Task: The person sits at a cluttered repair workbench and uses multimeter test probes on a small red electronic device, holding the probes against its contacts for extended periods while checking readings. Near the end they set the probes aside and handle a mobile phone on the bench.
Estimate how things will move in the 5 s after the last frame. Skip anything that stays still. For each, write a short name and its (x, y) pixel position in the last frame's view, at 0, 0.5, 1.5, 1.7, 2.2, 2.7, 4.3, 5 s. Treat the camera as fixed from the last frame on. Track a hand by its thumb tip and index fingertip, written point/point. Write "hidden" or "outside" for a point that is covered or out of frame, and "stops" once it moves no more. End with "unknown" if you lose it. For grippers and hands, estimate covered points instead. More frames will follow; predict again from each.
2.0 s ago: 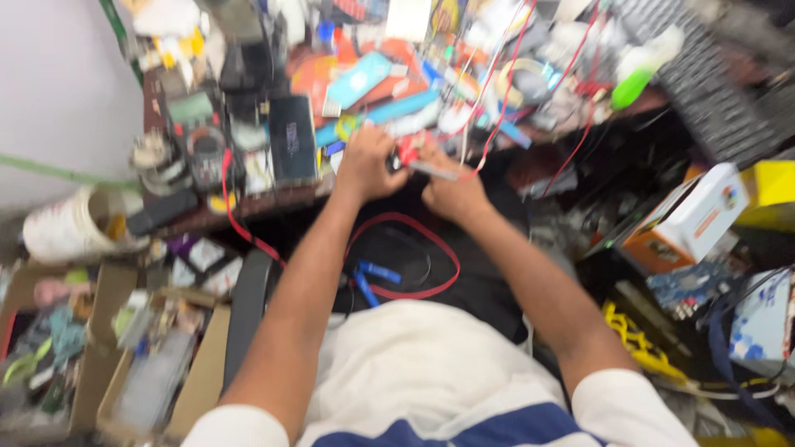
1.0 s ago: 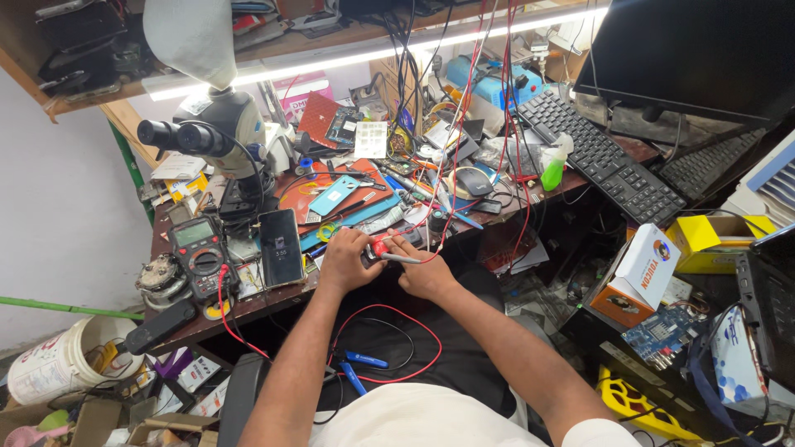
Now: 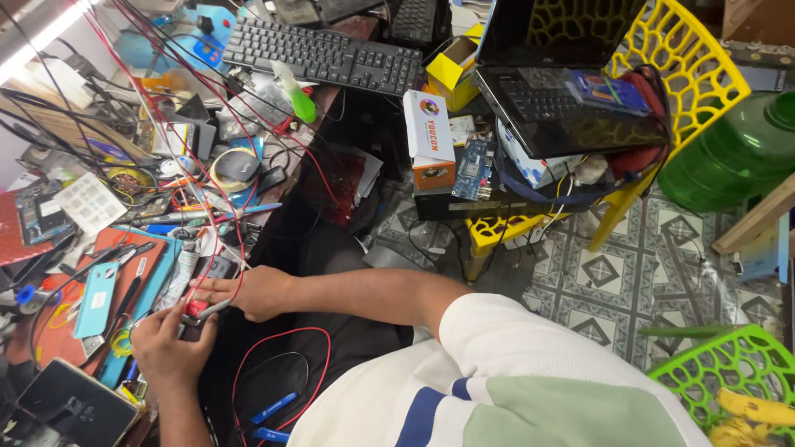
grey test probe with red lead: (215, 308) (214, 310) (213, 310) (212, 312) (213, 312) (221, 308) hidden (248, 275)
left hand: (212, 317)/(183, 304) (212, 317)/(174, 304) (211, 321)/(160, 300) (211, 323)/(163, 305) (211, 321)/(178, 305) (216, 318)/(186, 302) unknown
right hand: (250, 308)/(185, 296) (247, 307)/(185, 295) (249, 311)/(183, 300) (249, 312)/(183, 301) (248, 308)/(182, 296) (250, 311)/(197, 306) (265, 297)/(211, 283) (264, 296)/(210, 282)

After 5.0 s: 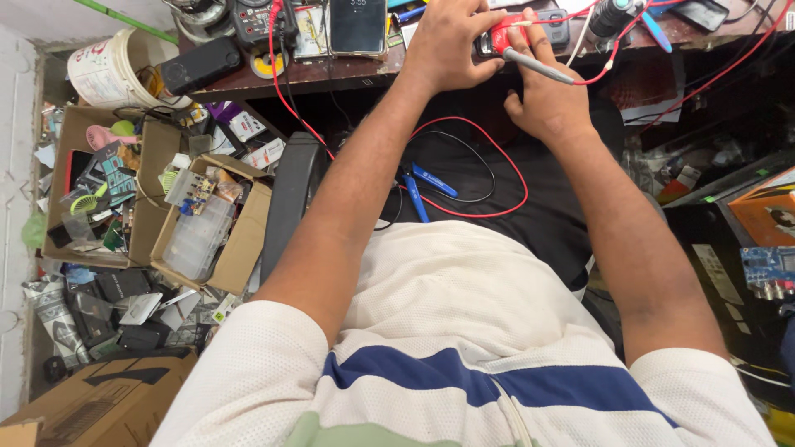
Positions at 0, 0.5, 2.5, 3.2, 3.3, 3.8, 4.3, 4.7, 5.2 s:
grey test probe with red lead: (539, 67) (536, 64) (523, 64) (522, 62) (522, 61) (520, 61) (520, 60) (520, 48) (526, 61)
right hand: (512, 97)/(512, 29) (510, 97)/(514, 26) (511, 92)/(507, 24) (510, 93)/(505, 26) (513, 89)/(506, 23) (527, 86)/(505, 22) (525, 81)/(506, 23) (521, 85)/(505, 22) (519, 87)/(503, 29)

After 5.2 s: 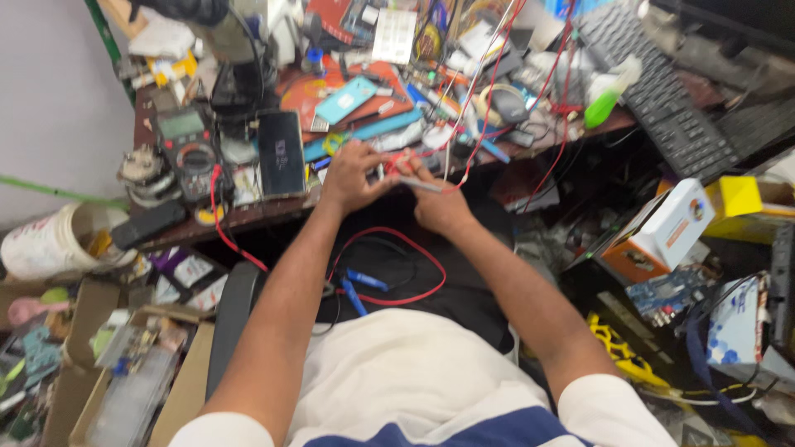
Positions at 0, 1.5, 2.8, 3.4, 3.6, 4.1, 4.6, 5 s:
grey test probe with red lead: (419, 184) (418, 186) (418, 183) (418, 183) (417, 184) (418, 187) (403, 188) (399, 189)
left hand: (395, 182)/(388, 163) (386, 170)/(381, 166) (385, 168)/(381, 164) (384, 166)/(380, 164) (384, 167)/(378, 164) (386, 169)/(381, 166) (375, 172)/(369, 170) (373, 171)/(367, 168)
right hand: (422, 202)/(398, 165) (470, 153)/(462, 187) (462, 148)/(440, 180) (465, 147)/(450, 173) (466, 146)/(447, 173) (475, 148)/(442, 172) (459, 158)/(422, 158) (456, 154)/(421, 156)

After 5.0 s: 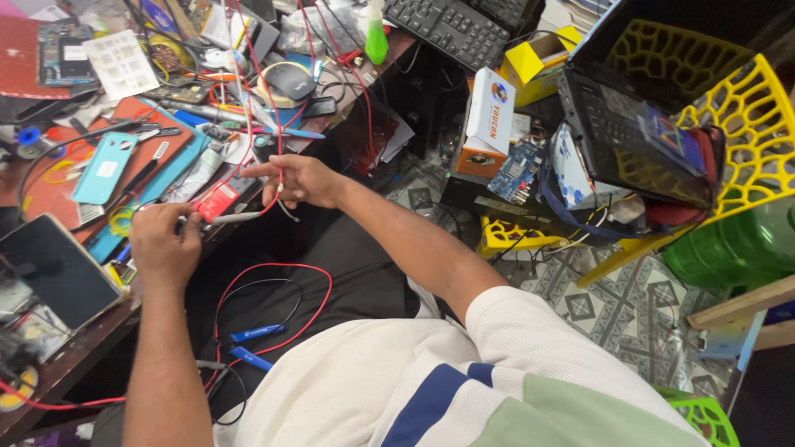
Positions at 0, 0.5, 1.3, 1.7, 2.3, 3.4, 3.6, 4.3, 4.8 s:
grey test probe with red lead: (236, 217) (248, 208) (248, 202) stops
right hand: (267, 154)/(234, 174) (273, 144)/(244, 165) (272, 145)/(242, 163) (273, 141)/(242, 158) (274, 139)/(240, 156) (280, 136)/(244, 151) (275, 136)/(241, 153) (282, 129)/(252, 143) (276, 126)/(258, 159)

